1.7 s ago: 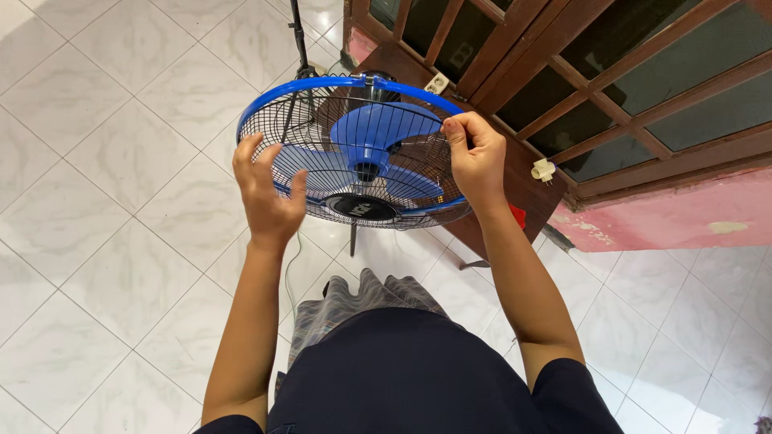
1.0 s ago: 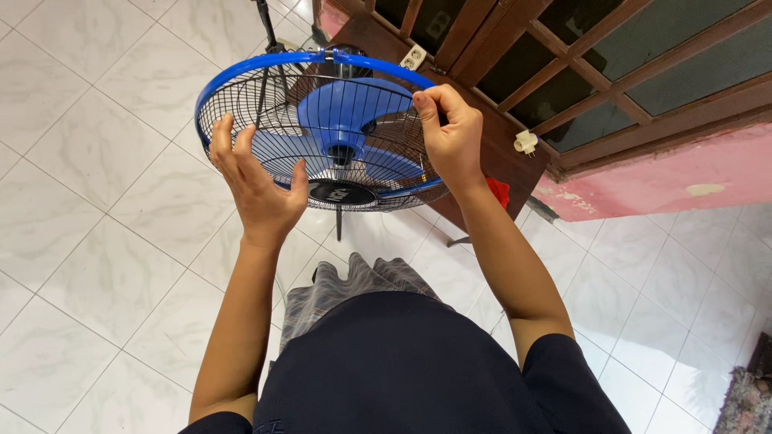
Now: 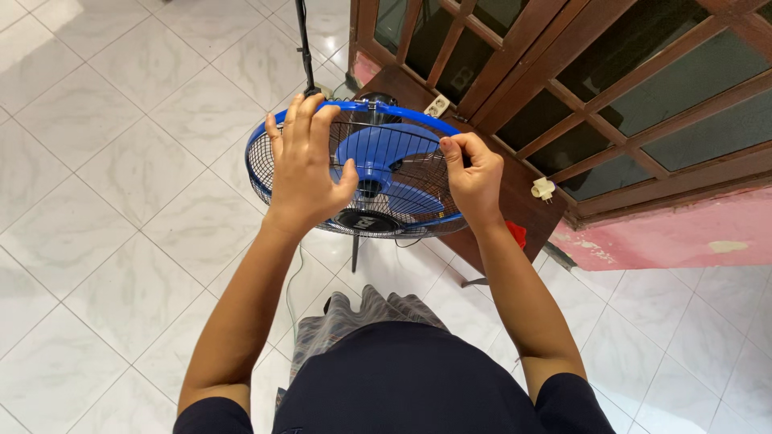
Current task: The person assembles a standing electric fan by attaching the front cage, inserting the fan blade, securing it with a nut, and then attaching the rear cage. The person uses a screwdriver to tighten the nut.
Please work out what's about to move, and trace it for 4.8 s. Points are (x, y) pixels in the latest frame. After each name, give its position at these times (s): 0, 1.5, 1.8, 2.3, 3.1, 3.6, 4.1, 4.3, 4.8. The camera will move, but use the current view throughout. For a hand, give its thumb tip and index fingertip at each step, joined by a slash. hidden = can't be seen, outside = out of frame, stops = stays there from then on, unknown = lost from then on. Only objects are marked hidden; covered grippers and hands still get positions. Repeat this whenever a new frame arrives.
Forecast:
blue-rimmed wire fan cage: (359, 169) (369, 172) (367, 161) (363, 154) (362, 152) (355, 152) (356, 155) (356, 157) (365, 159)
left hand: (351, 163)/(333, 108) (338, 138)/(329, 135) (334, 133)/(326, 131) (330, 129)/(325, 126) stops
right hand: (441, 139)/(442, 149) (486, 163)/(481, 151) (484, 199)/(477, 175) (484, 201)/(476, 175) (472, 201)/(474, 183) (446, 234)/(469, 188) (436, 226)/(461, 200) (430, 234)/(464, 195) (465, 178)/(469, 155)

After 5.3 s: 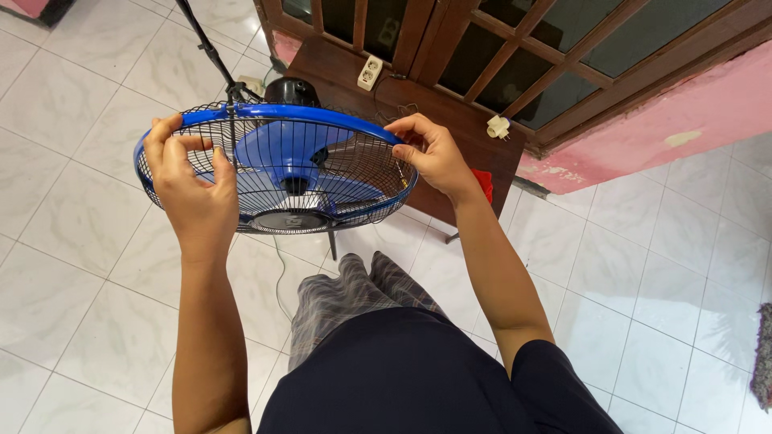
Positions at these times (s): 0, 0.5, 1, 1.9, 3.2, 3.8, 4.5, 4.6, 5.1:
blue-rimmed wire fan cage: (277, 169) (275, 169) (273, 175) (268, 185) stops
left hand: (219, 153)/(211, 147) (218, 154)/(210, 149) (220, 156)/(212, 150) (226, 163)/(211, 158) stops
right hand: (389, 152)/(385, 133) (394, 153)/(386, 136) (338, 141)/(335, 111) (257, 139)/(257, 117) (223, 127)/(232, 121) (223, 118)/(238, 119) (225, 138)/(228, 124) (244, 148)/(232, 117) (250, 148)/(239, 124)

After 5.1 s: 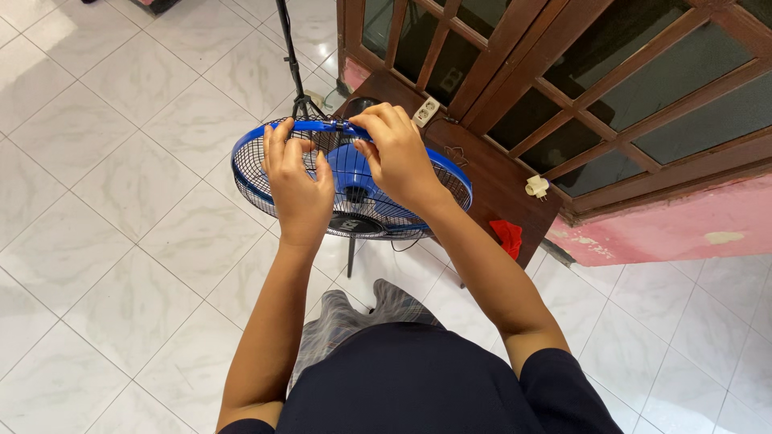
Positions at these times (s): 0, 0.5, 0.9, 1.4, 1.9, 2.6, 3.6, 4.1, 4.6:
yellow-handled screwdriver: (436, 207) (436, 207) (436, 207) (436, 207) (436, 207) (436, 207) (436, 207) (433, 212) (455, 194)
left hand: (321, 155)/(312, 150) (320, 155)/(313, 151) (323, 155)/(314, 148) (329, 156)/(318, 150) (330, 161)/(317, 157) (332, 161)/(323, 156) (294, 167)/(290, 171) unknown
right hand: (352, 144)/(350, 122) (357, 176)/(378, 126) (355, 177)/(379, 121) (361, 160)/(381, 120) (363, 171)/(383, 121) (492, 179)/(490, 168) (439, 226)/(440, 226) (424, 229)/(427, 220) (451, 206)/(454, 201)

